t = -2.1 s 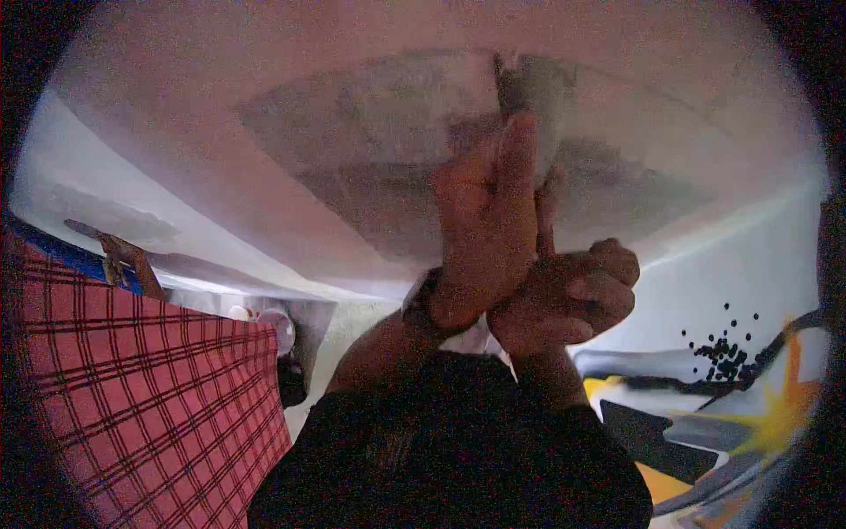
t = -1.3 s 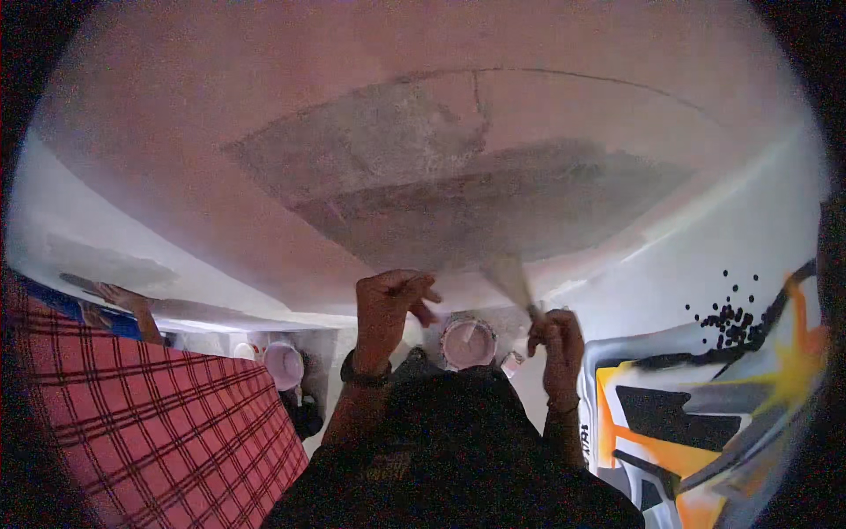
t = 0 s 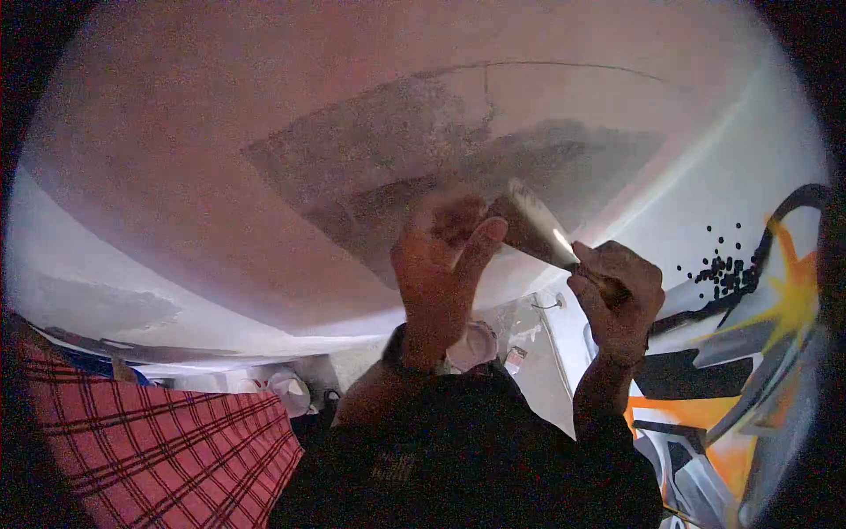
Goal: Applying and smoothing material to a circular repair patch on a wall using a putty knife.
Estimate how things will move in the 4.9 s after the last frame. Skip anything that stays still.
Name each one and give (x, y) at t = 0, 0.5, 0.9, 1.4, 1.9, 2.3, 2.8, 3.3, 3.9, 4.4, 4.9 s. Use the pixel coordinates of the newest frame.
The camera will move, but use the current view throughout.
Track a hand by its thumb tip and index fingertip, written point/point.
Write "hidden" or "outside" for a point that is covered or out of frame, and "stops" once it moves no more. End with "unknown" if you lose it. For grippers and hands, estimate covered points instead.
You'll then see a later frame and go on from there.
metal putty knife: (560, 254) (550, 271) (538, 224) (482, 195) (464, 199) (447, 214) (437, 220) (441, 220) (450, 207) (480, 211) (490, 204)
left hand: (479, 218)/(457, 191) (444, 232)/(448, 237) (463, 260)/(462, 250) (453, 206)/(467, 164) (450, 207)/(454, 174) (427, 217)/(432, 185) (416, 221)/(423, 194) (416, 219)/(426, 189) (428, 203)/(434, 169) (465, 205)/(473, 167) (477, 198)/(483, 156)
right hand: (568, 280)/(580, 245) (561, 294)/(564, 267) (552, 248)/(548, 204) (497, 232)/(483, 186) (471, 229)/(463, 211) (443, 244)/(432, 210) (441, 240)/(437, 228) (446, 244)/(440, 233) (452, 229)/(449, 217) (473, 244)/(471, 223) (492, 229)/(490, 216)

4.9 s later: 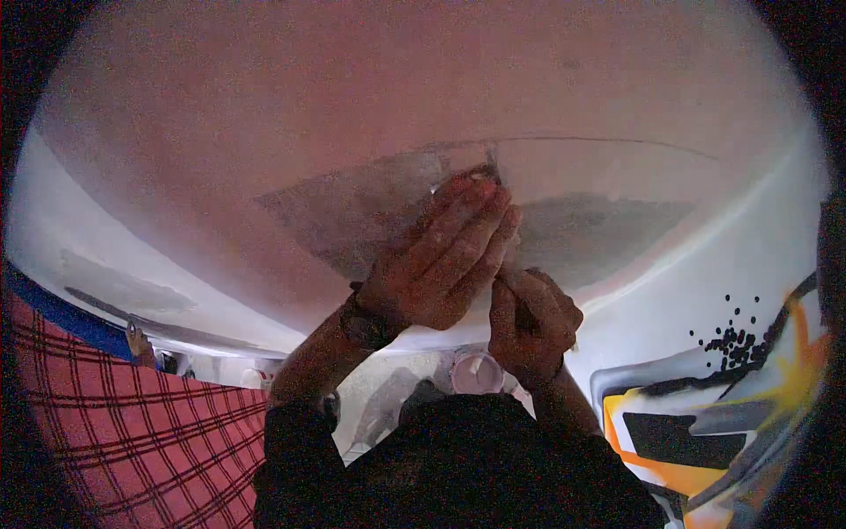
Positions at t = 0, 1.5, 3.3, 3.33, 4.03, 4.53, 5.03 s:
metal putty knife: (505, 261) (480, 261) (476, 243) (476, 253) (472, 252) (476, 245) (455, 255)
left hand: (492, 255)/(506, 214) (463, 261)/(478, 220) (452, 260)/(467, 217) (453, 259)/(468, 217) (453, 245)/(468, 204) (451, 244)/(470, 201) (431, 251)/(451, 209)
right hand: (503, 282)/(503, 270) (481, 278)/(476, 268) (476, 265)/(471, 255) (474, 271)/(471, 262) (462, 272)/(462, 251) (469, 272)/(467, 257) (442, 271)/(444, 260)

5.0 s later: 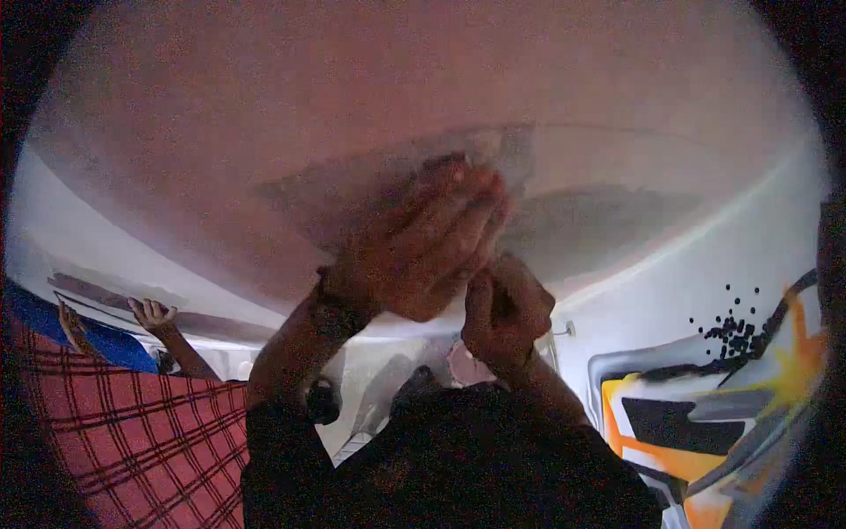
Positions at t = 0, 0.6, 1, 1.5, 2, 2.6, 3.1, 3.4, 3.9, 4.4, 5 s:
metal putty knife: (492, 251) (501, 253) (495, 262) (497, 256) (474, 250) (484, 247) (483, 256) (493, 261) (602, 242) (579, 171) (458, 274)
left hand: (470, 247)/(490, 205) (484, 251)/(504, 209) (476, 256)/(494, 215) (478, 250)/(493, 208) (453, 243)/(468, 205) (464, 242)/(483, 205) (462, 251)/(480, 213) (474, 255)/(489, 216) (577, 272)/(602, 218) (551, 190)/(562, 144) (378, 289)/(388, 261)
right hand: (475, 267)/(478, 255) (490, 270)/(491, 265) (487, 272)/(485, 262) (494, 272)/(492, 258) (468, 269)/(467, 251) (475, 270)/(475, 259) (468, 269)/(470, 263) (475, 275)/(479, 266) (586, 266)/(604, 241) (586, 197)/(592, 160) (483, 299)/(471, 274)

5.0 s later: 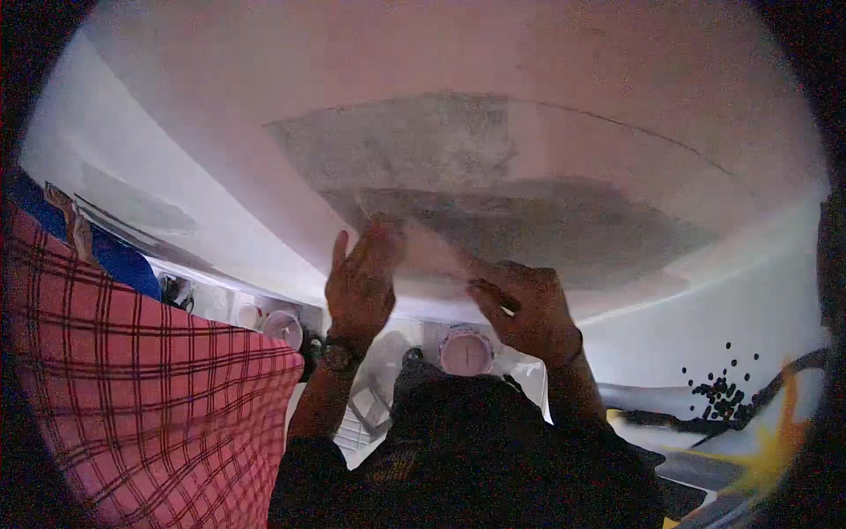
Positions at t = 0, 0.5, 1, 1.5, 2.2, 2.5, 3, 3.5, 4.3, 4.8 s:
metal putty knife: (456, 264) (496, 332) (520, 348) (483, 295) (493, 252) (492, 249) (483, 252) (475, 251) (485, 246) (506, 249)
left hand: (380, 263)/(394, 238) (491, 353)/(504, 308) (458, 335)/(464, 308) (477, 281)/(501, 255) (488, 243)/(507, 215) (487, 245)/(502, 216) (482, 242)/(493, 214) (480, 227)/(483, 213) (490, 219)/(497, 206) (514, 227)/(518, 207)
right hand: (477, 295)/(469, 267) (504, 352)/(501, 327) (522, 368)/(533, 344) (474, 311)/(498, 287) (481, 270)/(498, 250) (479, 270)/(493, 247) (470, 269)/(483, 252) (460, 270)/(480, 251) (468, 263)/(488, 239) (493, 262)/(506, 245)

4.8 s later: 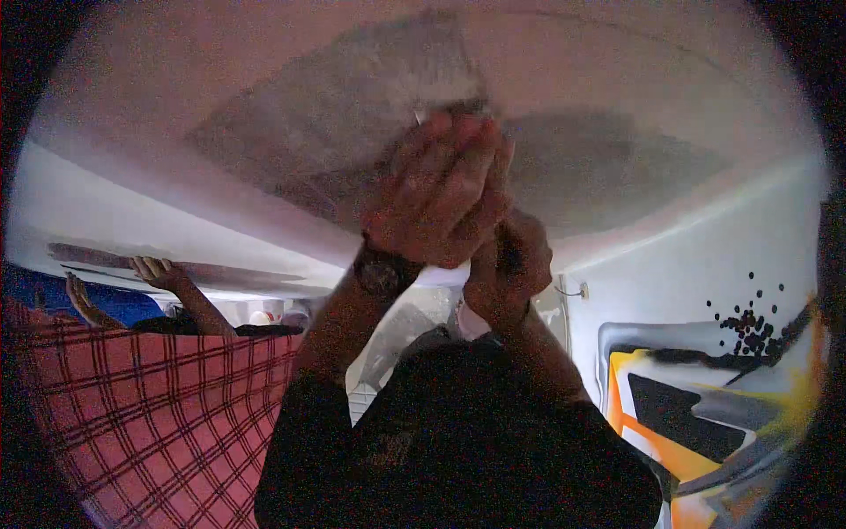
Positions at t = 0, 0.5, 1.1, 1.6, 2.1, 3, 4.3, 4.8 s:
metal putty knife: (492, 205) (479, 208) (478, 198) (475, 176) (471, 182) (486, 185) (499, 185) (479, 195)
left hand: (495, 177)/(496, 153) (479, 182)/(481, 153) (442, 187)/(466, 142) (448, 173)/(473, 129) (449, 164)/(474, 115) (464, 165)/(483, 117) (479, 155)/(496, 101) (459, 167)/(476, 118)
right hand: (481, 223)/(493, 200) (466, 226)/(481, 201) (473, 229)/(490, 190) (469, 211)/(481, 178) (472, 208)/(488, 167) (489, 208)/(503, 166) (505, 208)/(520, 162) (482, 213)/(492, 179)

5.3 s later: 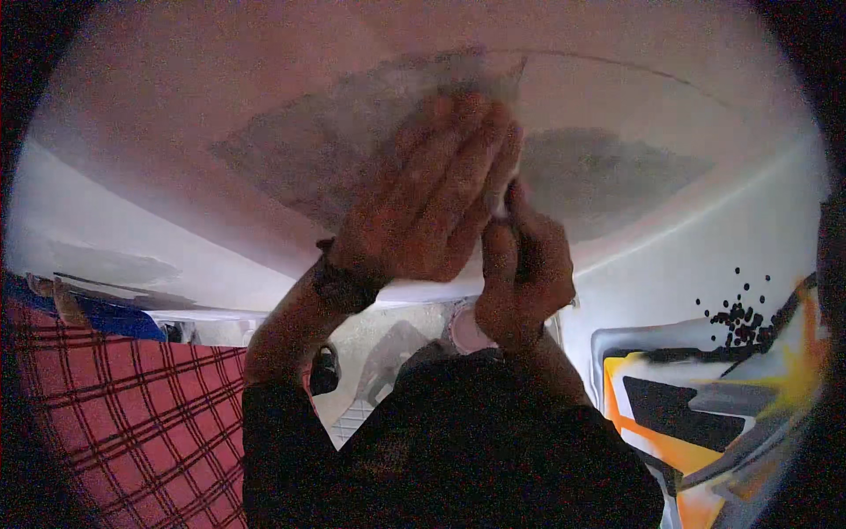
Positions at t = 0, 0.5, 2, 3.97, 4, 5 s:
metal putty knife: (500, 201) (511, 195) (503, 192) (493, 219) (493, 207) (510, 220)
left hand: (486, 190)/(506, 142) (499, 180)/(516, 130) (491, 174)/(507, 123) (478, 180)/(492, 143) (481, 177)/(495, 138) (499, 205)/(515, 161)

